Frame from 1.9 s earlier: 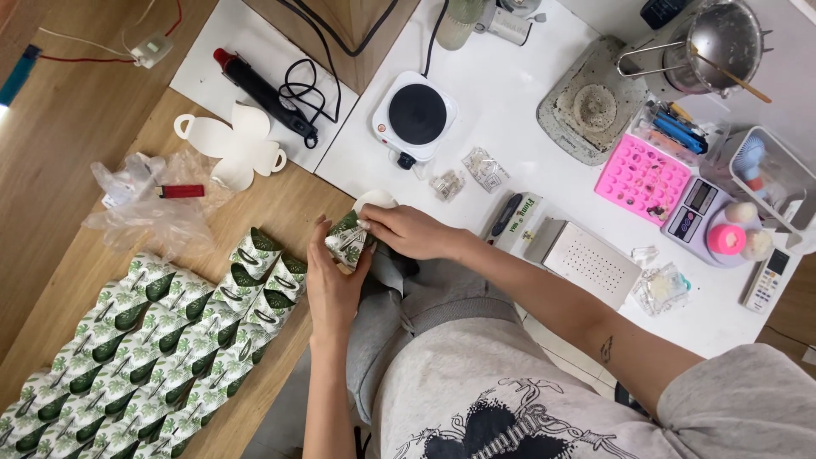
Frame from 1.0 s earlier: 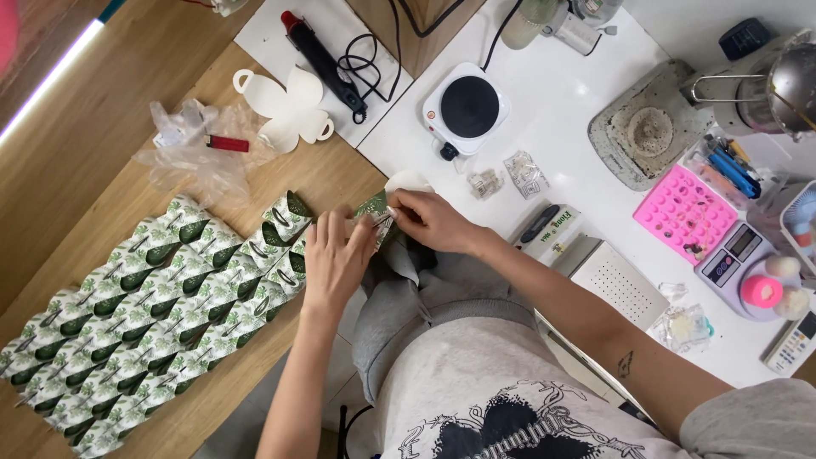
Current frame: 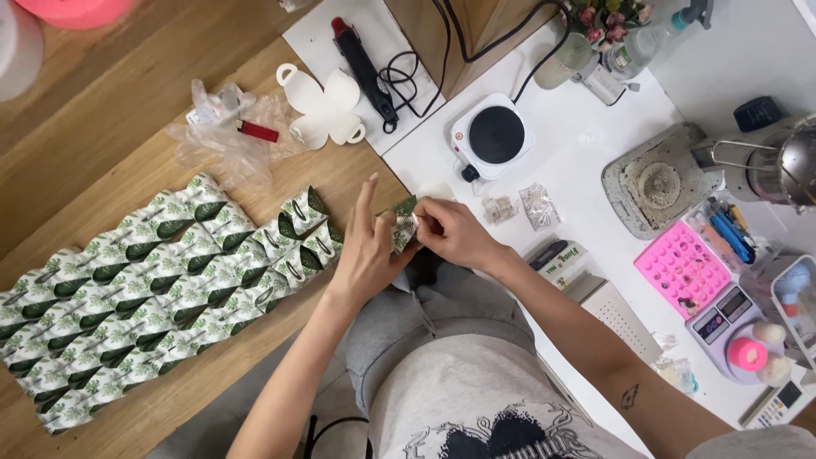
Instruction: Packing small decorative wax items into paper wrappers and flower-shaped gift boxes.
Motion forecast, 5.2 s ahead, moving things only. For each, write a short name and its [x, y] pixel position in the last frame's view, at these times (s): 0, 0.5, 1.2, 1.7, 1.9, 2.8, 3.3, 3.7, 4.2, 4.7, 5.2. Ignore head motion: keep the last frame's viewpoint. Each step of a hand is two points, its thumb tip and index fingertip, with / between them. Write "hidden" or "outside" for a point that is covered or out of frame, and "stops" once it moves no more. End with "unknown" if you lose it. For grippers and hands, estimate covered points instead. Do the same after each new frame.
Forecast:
leaf-print petal gift box: [405, 223] [406, 215] [412, 227] [408, 227] [370, 182] [313, 116] [316, 126] stops
leaf-print petal gift box: [321, 244] [321, 244] [321, 244] [321, 244] [321, 244] [321, 244] [321, 244] [321, 244] [304, 252] [378, 254] [365, 245]
left hand: [414, 242]/[392, 212] [389, 219]/[373, 191] [325, 216]/[369, 197] [349, 210]/[371, 189] [307, 183]/[319, 162] [317, 145]/[284, 119] [330, 152]/[291, 116] [333, 229]/[298, 211] [320, 247]/[315, 252] [375, 256]/[387, 241] [357, 233]/[346, 233]
right hand: [416, 226]/[423, 221] [417, 228]/[423, 175] [418, 276]/[407, 188] [408, 277]/[401, 185] [407, 251]/[422, 156] [474, 238]/[497, 178] [477, 233]/[495, 180] [434, 238]/[424, 201] [396, 271]/[386, 250] [404, 256]/[394, 237] [387, 240]/[381, 232]

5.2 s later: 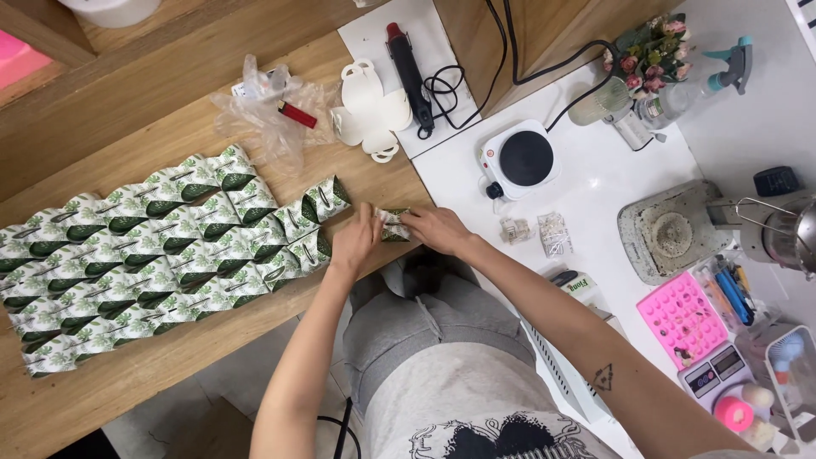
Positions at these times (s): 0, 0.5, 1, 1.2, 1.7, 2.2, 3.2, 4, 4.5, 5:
leaf-print petal gift box: [393, 226] [396, 220] [399, 222] [398, 213] [392, 202] [396, 208] [398, 209] [393, 217] [393, 220] [401, 220]
left hand: [381, 217]/[369, 215] [383, 217]/[382, 218] [390, 216]/[386, 218] [395, 209]/[393, 209] [388, 221]/[377, 191] [392, 224]/[379, 202] [388, 225]/[386, 222] [387, 216]/[388, 225] [393, 224]/[401, 227] [395, 224]/[395, 226]
right hand: [408, 230]/[405, 221] [401, 224]/[392, 210] [413, 236]/[404, 220] [407, 227]/[401, 208] [413, 218]/[413, 200] [432, 222]/[431, 212] [405, 219]/[404, 210] [412, 229]/[404, 220] stops

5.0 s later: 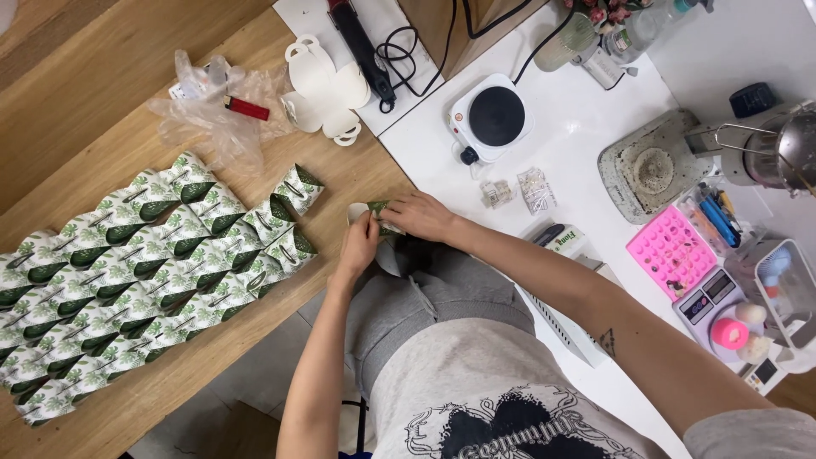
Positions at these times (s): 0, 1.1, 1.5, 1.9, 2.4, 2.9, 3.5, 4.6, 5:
leaf-print petal gift box: [376, 217] [358, 201] [364, 212] [368, 220] [371, 227] [368, 221] [387, 230] [378, 223] [385, 194]
wax piece in clear wrapper: hidden hidden [364, 211] [374, 216] [379, 206] [450, 179] [557, 180] [567, 176] [567, 176]
left hand: [374, 217]/[374, 219] [341, 201]/[342, 202] [359, 229]/[353, 197] [378, 256]/[350, 190] [383, 252]/[344, 187] [383, 240]/[339, 200] [391, 256]/[379, 203] [384, 241]/[394, 198] [419, 230]/[405, 178]
right hand: [395, 223]/[385, 215] [381, 221]/[390, 198] [409, 211]/[385, 193] [384, 231]/[379, 206] [392, 215]/[389, 207] [460, 199]/[465, 198] [561, 192]/[571, 178] [418, 227]/[427, 220] [436, 189]/[425, 175]

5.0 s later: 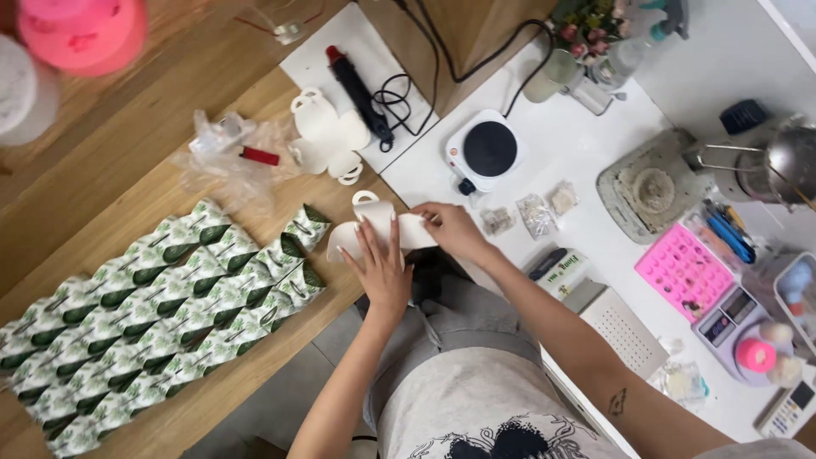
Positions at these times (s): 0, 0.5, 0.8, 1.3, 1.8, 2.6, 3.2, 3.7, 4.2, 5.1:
leaf-print petal gift box: [376, 233] [325, 148] [332, 152] [319, 152] stops
leaf-print petal gift box: [306, 227] [306, 227] [306, 227] [306, 227] [333, 230] [370, 250] [380, 246] [381, 248] [385, 246] [368, 262]
left hand: [412, 266]/[392, 218] [395, 261]/[361, 219] [375, 335]/[335, 316] [321, 269]/[286, 254] [341, 247]/[327, 211] [351, 255]/[361, 256] [370, 247]/[369, 250] [370, 247]/[370, 250] [374, 246]/[372, 248] [380, 279]/[358, 245]
right hand: [423, 226]/[412, 213] [364, 115]/[355, 112] [353, 113]/[349, 107] [375, 179]/[369, 170] [447, 260]/[437, 243] [383, 246]/[374, 243] [394, 244]/[386, 239] [390, 248]/[382, 243] [393, 243]/[382, 240] [375, 278]/[372, 248]

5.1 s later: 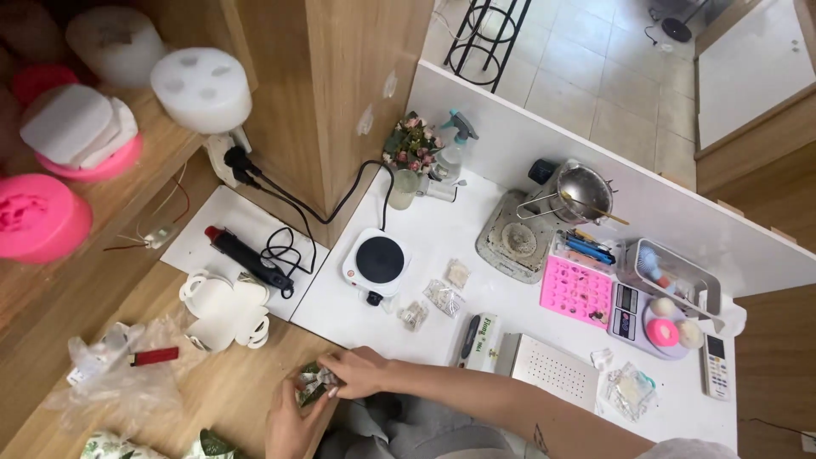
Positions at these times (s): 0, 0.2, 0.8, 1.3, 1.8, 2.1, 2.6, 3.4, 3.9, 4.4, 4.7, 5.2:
leaf-print petal gift box: [315, 381] [324, 383] [315, 350] [311, 346] [311, 343] [314, 346] [317, 348] [322, 354] [314, 362] [317, 356] [323, 357] [315, 380]
left hand: [332, 393]/[299, 368] [315, 403]/[308, 365] [314, 372]/[271, 353] [324, 351]/[317, 352] [304, 344]/[302, 341] [309, 347]/[307, 348] [316, 347]/[317, 345] [318, 350]/[320, 352] [308, 355]/[307, 358] [307, 367]/[305, 371] [311, 371]/[307, 365] [346, 390]/[288, 366]
right hand: [328, 394]/[315, 365] [348, 392]/[341, 369] [339, 396]/[333, 381] [330, 337]/[318, 329] [336, 340]/[321, 337] [338, 342]/[324, 340] [341, 342]/[329, 341] [342, 346]/[324, 342] [332, 361]/[312, 338] [343, 329]/[335, 318] [348, 330]/[341, 323] [342, 359]/[328, 345]

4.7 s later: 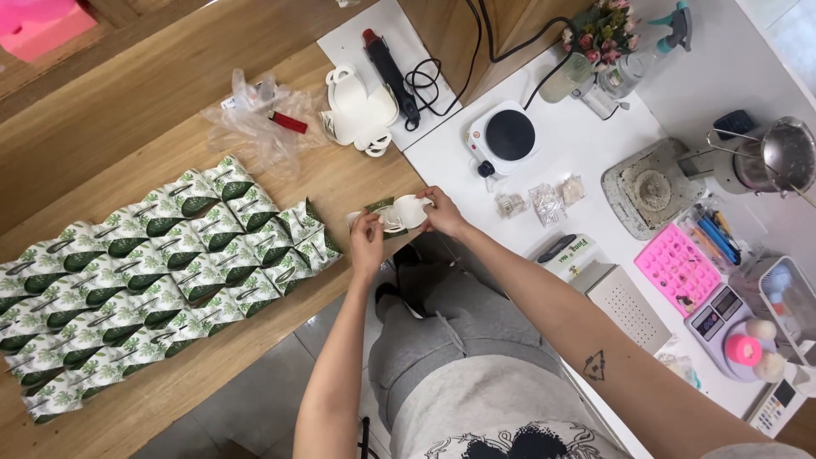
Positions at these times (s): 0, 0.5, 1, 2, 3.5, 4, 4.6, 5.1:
leaf-print petal gift box: [393, 215] [378, 230] [373, 227] [372, 225] [368, 229] [368, 229] [361, 232] [352, 229]
white wax flower in clear wrapper: hidden [383, 222] [376, 228] [528, 150] [538, 161] [508, 175] [485, 238] [465, 228]
left hand: [378, 221]/[376, 215] [397, 254]/[362, 204] [392, 257]/[355, 200] [391, 257]/[356, 203] [388, 259]/[354, 206] [384, 250]/[359, 215] [367, 266]/[338, 280] [366, 263]/[346, 258]
right hand: [423, 205]/[420, 196] [406, 227]/[400, 209] [378, 230]/[377, 219] [541, 173]/[535, 146] [546, 191]/[549, 150] [520, 199]/[517, 172] [483, 251]/[486, 249] [469, 241]/[472, 233]

